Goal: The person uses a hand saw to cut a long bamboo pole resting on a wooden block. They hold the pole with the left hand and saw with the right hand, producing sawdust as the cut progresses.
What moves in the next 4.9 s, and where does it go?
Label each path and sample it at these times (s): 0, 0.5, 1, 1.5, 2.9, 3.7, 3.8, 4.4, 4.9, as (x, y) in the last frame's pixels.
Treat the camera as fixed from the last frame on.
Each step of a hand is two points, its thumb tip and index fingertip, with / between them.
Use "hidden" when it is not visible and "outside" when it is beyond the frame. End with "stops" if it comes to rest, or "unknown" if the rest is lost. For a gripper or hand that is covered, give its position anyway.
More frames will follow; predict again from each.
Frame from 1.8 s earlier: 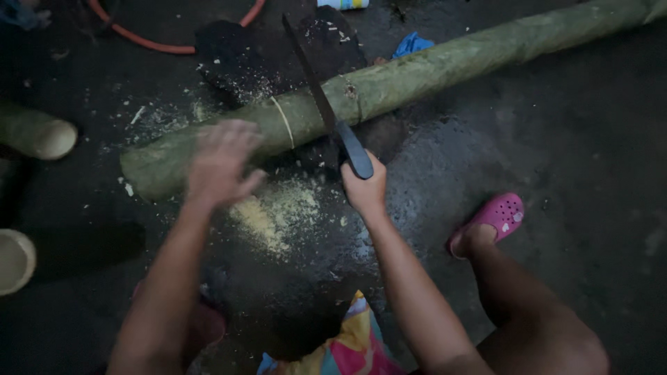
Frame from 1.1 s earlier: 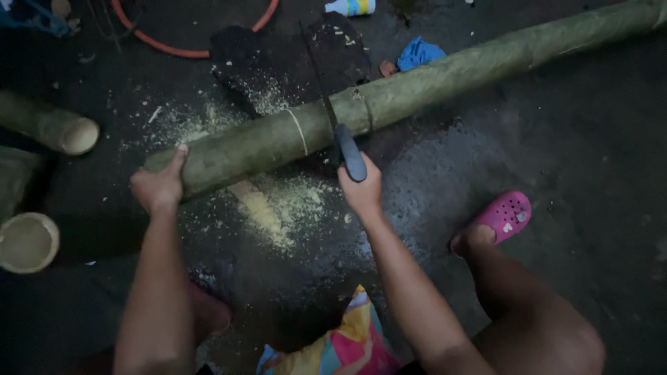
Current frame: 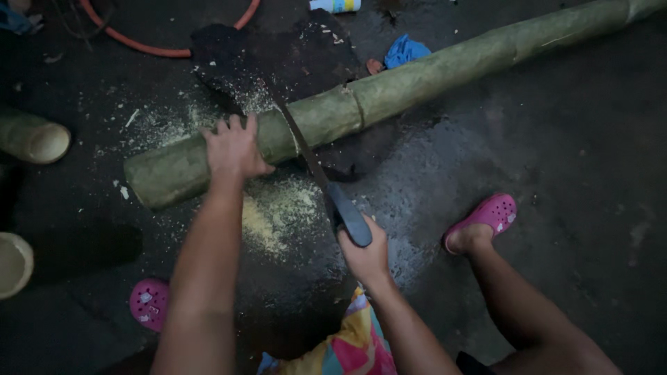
hand saw with dark handle: (321, 179) (307, 149) (283, 107) (317, 164) (319, 177) (315, 158) (295, 118) (323, 171) (320, 163)
long green bamboo pole: (391, 94) (388, 91) (390, 95) (389, 93) (383, 89) (380, 82) (379, 79) (385, 82) (385, 75)
left hand: (269, 175)/(248, 115) (269, 176)/(252, 118) (267, 175)/(253, 119) (271, 176)/(251, 116) (270, 168)/(244, 106) (272, 160)/(246, 99) (271, 161)/(245, 101) (274, 159)/(249, 99) (276, 157)/(255, 95)
right hand: (341, 228)/(343, 218) (329, 197)/(332, 187) (304, 152)/(308, 143) (341, 210)/(343, 205) (338, 230)/(342, 222) (334, 205)/(338, 196) (319, 165)/(322, 158) (347, 228)/(349, 221) (341, 217)/(344, 210)

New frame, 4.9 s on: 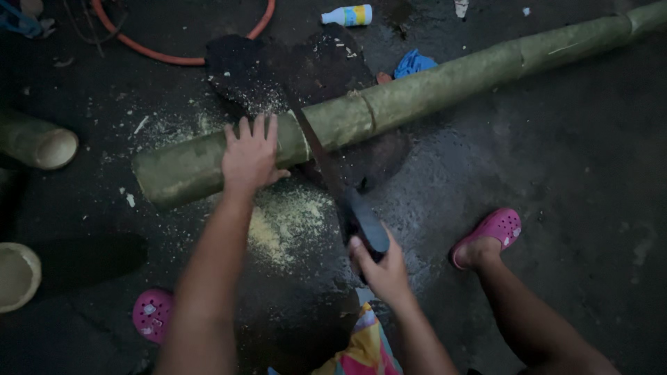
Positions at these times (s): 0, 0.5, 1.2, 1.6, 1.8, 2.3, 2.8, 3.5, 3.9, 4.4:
hand saw with dark handle: (335, 185) (335, 185) (323, 181) (326, 183) (330, 183) (331, 190) (336, 190) (332, 194) (308, 144) (335, 184)
long green bamboo pole: (400, 101) (402, 111) (404, 114) (409, 120) stops
left hand: (288, 176)/(271, 115) (194, 169)/(137, 157) (192, 170)/(146, 183) (189, 167)/(120, 170) (251, 178)/(211, 153) (291, 191)/(253, 135) (293, 191)/(254, 140) (286, 196)/(263, 136) stops
right hand: (354, 241)/(357, 233) (352, 237)/(356, 245) (345, 244)/(350, 245) (344, 241)/(349, 244) (346, 239)/(352, 244) (350, 248)/(353, 248) (359, 249)/(359, 248) (355, 255)/(358, 247) (325, 195)/(331, 189) (359, 238)/(363, 233)

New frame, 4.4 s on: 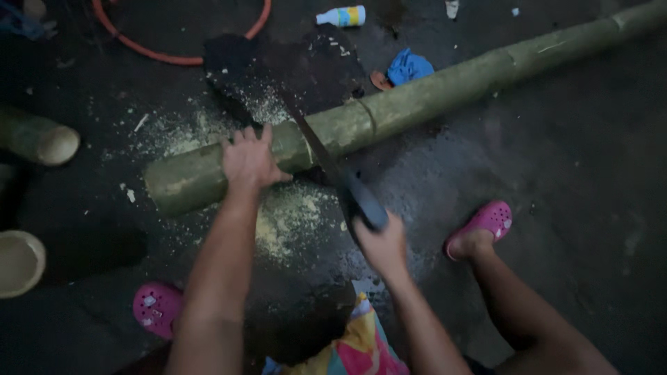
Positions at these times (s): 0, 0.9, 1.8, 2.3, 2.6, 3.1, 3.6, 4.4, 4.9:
hand saw with dark handle: (332, 169) (306, 122) (307, 191) (300, 194) (318, 186) (369, 169) (354, 172) (338, 186) (311, 130)
left hand: (289, 180)/(263, 123) (301, 176)/(263, 128) (286, 138)/(257, 123) (284, 139)/(257, 127) (276, 142)/(253, 124) (300, 177)/(271, 127) (292, 196)/(308, 145) (287, 174)/(258, 119) (286, 173)/(260, 115)
right hand: (357, 219)/(360, 215) (316, 163)/(323, 166) (376, 238)/(375, 242) (372, 241)/(370, 245) (382, 233)/(381, 240) (388, 217)/(390, 222) (372, 221)/(373, 220) (357, 236)/(360, 234) (329, 171)/(333, 163)

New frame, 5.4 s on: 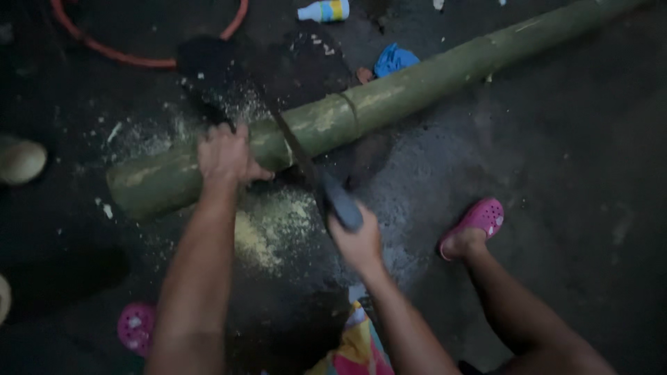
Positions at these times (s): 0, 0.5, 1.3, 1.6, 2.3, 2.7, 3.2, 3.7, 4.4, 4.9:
hand saw with dark handle: (308, 167) (297, 147) (296, 143) (306, 161) (287, 128) (333, 202) (298, 151) (298, 148) (304, 159) (289, 137)
long green bamboo pole: (382, 100) (389, 104) (387, 111) (388, 111) (391, 114) (393, 117) (393, 119) (396, 123) (382, 118) (384, 118)
left hand: (273, 183)/(240, 124) (274, 187)/(244, 132) (276, 191)/(247, 133) (277, 194)/(247, 136) (276, 197)/(252, 142) (282, 200)/(251, 148) stops
right hand: (330, 213)/(334, 207) (317, 200)/(320, 192) (322, 188)/(326, 184) (329, 208)/(333, 205) (314, 179)/(317, 177) (358, 251)/(361, 252) (320, 197)/(324, 184) (320, 192)/(324, 182) (331, 205)/(334, 202) (316, 189)/(319, 184)

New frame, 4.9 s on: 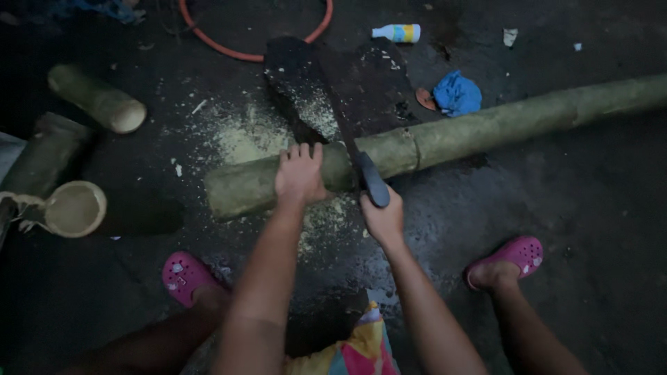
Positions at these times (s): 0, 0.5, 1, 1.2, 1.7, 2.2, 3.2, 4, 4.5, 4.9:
hand saw with dark handle: (349, 141) (357, 144) (355, 130) (354, 120) (393, 120) (386, 111) (356, 98) (382, 94) (421, 91) (394, 93)
long green bamboo pole: (443, 140) (449, 145) (448, 134) (448, 124) (444, 111) (445, 136) (416, 131) (425, 122) (440, 122) (434, 118)
left hand: (329, 197)/(315, 143) (255, 169)/(222, 160) (221, 153)/(210, 168) (220, 141)/(206, 159) (212, 129)/(203, 139) (211, 150)/(206, 162) (167, 151)/(164, 172) (179, 136)/(171, 147) (184, 159)/(194, 166) (194, 126)/(183, 137)
right hand: (364, 194)/(367, 189) (372, 197)/(373, 195) (369, 158)/(385, 143) (360, 161)/(369, 153) (419, 170)/(411, 166) (411, 163)/(409, 157) (378, 137)/(376, 132) (399, 136)/(397, 137) (417, 138)/(415, 128) (408, 118)/(433, 134)

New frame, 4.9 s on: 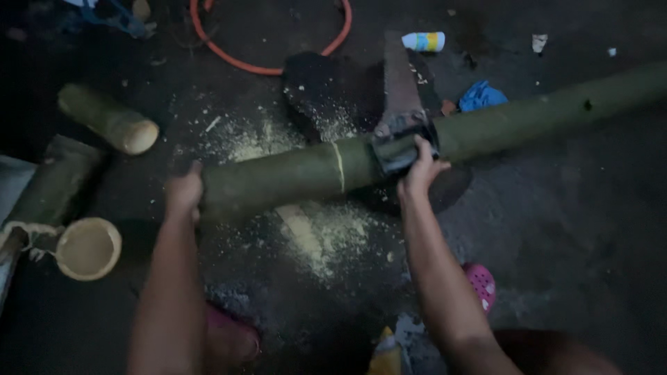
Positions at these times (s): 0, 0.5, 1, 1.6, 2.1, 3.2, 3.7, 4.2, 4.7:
hand saw with dark handle: (403, 112) (363, 139) (360, 180) (351, 192) (356, 211) (338, 168) (357, 225) (322, 135) (356, 192)
long green bamboo pole: (448, 139) (427, 110) (448, 126) (448, 126) (444, 127) (436, 128) (434, 132) (431, 127) (434, 133)
left hand: (196, 159)/(186, 169) (212, 153)/(186, 157) (281, 207)/(245, 145) (267, 169)/(240, 147) (308, 198)/(289, 138) (309, 199)/(286, 140) (308, 199)/(287, 144) (310, 200)/(287, 140) (309, 135)/(272, 138)
right hand: (420, 139)/(446, 152) (377, 193)/(382, 186) (368, 228)/(377, 227) (358, 241)/(367, 236) (368, 272)/(375, 260) (346, 221)/(354, 208) (370, 287)/(376, 274) (332, 180)/(340, 168) (366, 252)/(371, 243)

